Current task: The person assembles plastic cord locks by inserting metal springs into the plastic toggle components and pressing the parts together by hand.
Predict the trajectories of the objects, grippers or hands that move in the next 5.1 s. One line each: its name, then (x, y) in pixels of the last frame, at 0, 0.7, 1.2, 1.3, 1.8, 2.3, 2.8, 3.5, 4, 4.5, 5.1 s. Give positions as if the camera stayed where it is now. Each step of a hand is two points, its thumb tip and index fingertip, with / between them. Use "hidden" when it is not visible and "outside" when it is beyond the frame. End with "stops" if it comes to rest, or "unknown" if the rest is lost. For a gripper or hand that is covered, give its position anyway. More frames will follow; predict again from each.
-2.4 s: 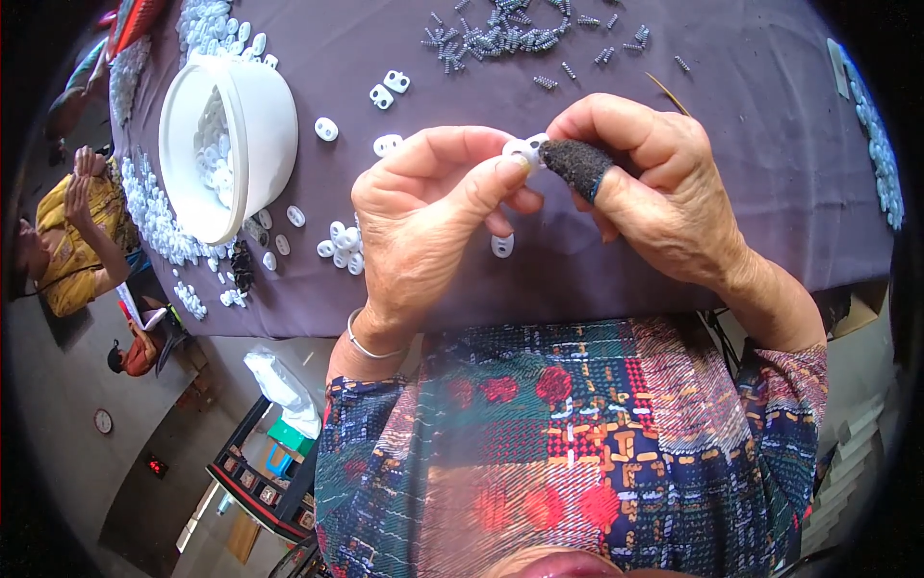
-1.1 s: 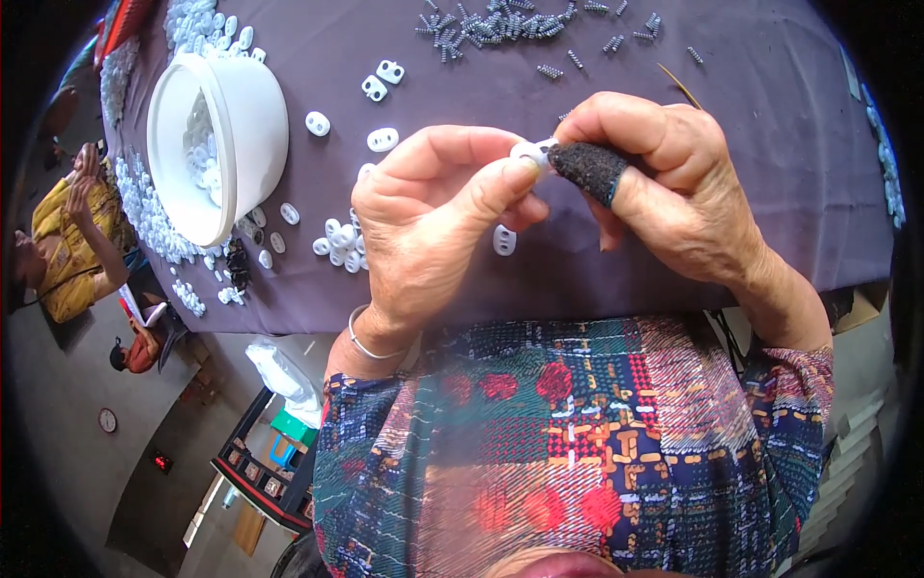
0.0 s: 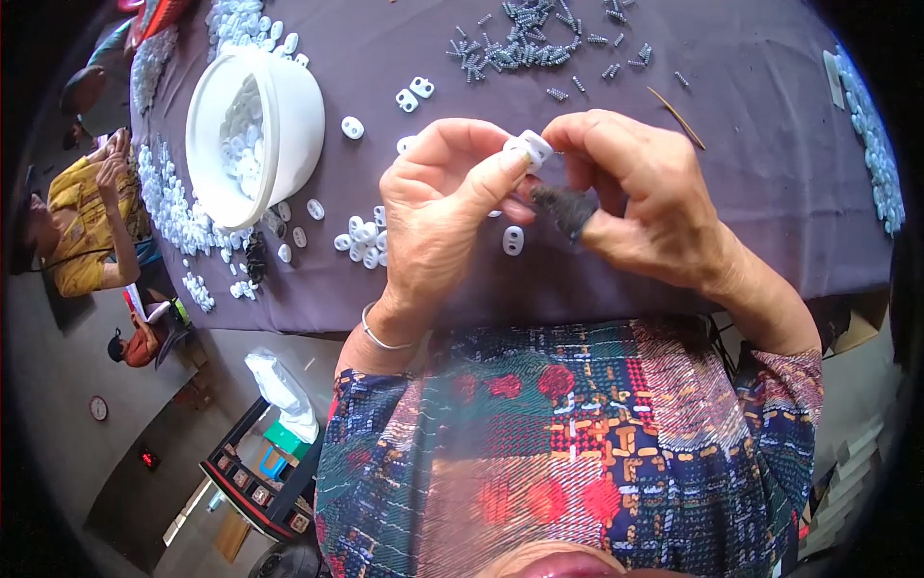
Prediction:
white oval cord lock housing: (521, 150) (556, 177) (559, 191) (562, 192) (560, 198) (562, 198) (560, 178) (560, 192) (569, 185) hidden hidden
left hand: (516, 152)/(509, 139) (545, 167)/(534, 163) (544, 184)/(544, 180) (545, 187)/(546, 183) (546, 191)/(546, 187) (548, 191)/(547, 186) (535, 172)/(543, 173) (540, 179)/(547, 181) (546, 179)/(552, 176) (193, 149)/(191, 143) (417, 92)/(402, 86)
right hand: (562, 188)/(552, 144) (568, 212)/(584, 175) (565, 231)/(590, 192) (565, 232)/(590, 194) (564, 232)/(590, 203) (560, 237)/(585, 199) (565, 215)/(571, 158) (555, 227)/(555, 173) (565, 206)/(552, 144) (589, 167)/(554, 114) (577, 172)/(542, 128)

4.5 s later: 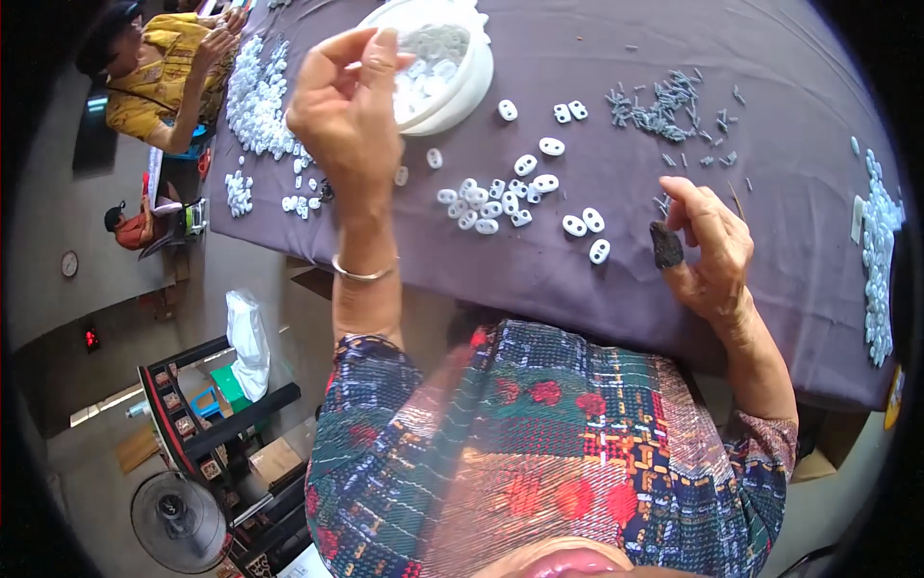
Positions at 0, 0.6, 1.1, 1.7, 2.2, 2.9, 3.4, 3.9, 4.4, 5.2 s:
white two-hole cord lock plunger: (562, 113) (559, 119) (557, 123) (656, 191) (661, 190) (691, 175) (712, 166) (702, 168) (696, 175) (665, 204)
small metal spring: (668, 160) (668, 160) (668, 160) (668, 160) (668, 160) (668, 160) (667, 166) (660, 169) (607, 188) (624, 207)
left hand: (393, 37)/(386, 34) (557, 116)/(546, 106) (550, 130)/(541, 115) (646, 191)/(645, 183) (632, 182)/(632, 173) (617, 155)/(616, 140) (648, 163)/(653, 154) (648, 166)/(649, 154) (576, 167)/(581, 151) (603, 195)/(604, 178)
right hand: (670, 226)/(668, 175) (660, 226)/(657, 181) (662, 239)/(659, 188) (676, 224)/(665, 188) (680, 217)/(671, 191) (663, 255)/(658, 221) (725, 198)/(722, 164) (716, 193)/(710, 167) (712, 203)/(707, 172) (680, 225)/(680, 204)

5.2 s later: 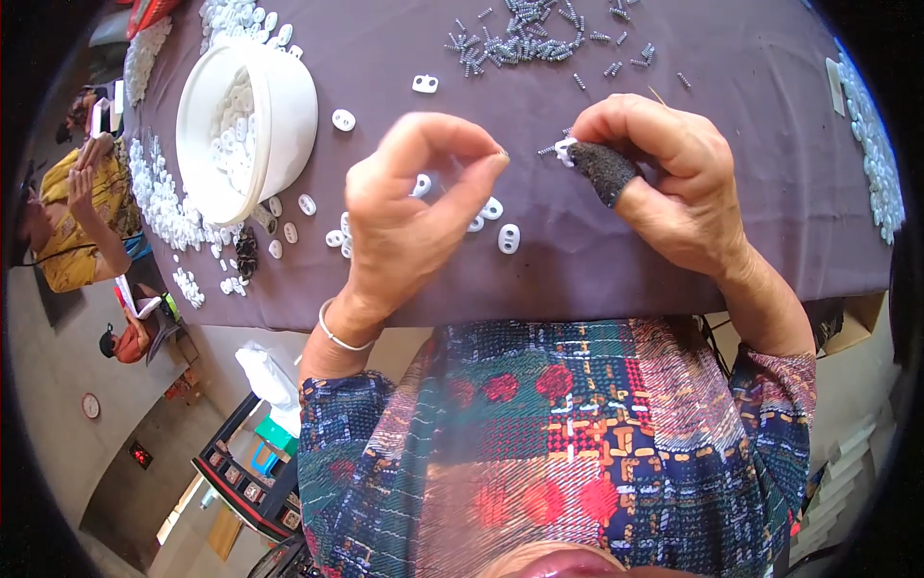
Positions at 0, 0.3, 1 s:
white two-hole cord lock plunger: (566, 150) (551, 169) (549, 168)
small metal spring: (521, 168) (531, 176) (538, 173)
left hand: (491, 162)/(481, 144) (518, 184)/(497, 148) (525, 186)/(511, 146)
right hand: (600, 165)/(590, 140) (587, 178)/(574, 161) (589, 177)/(573, 158)

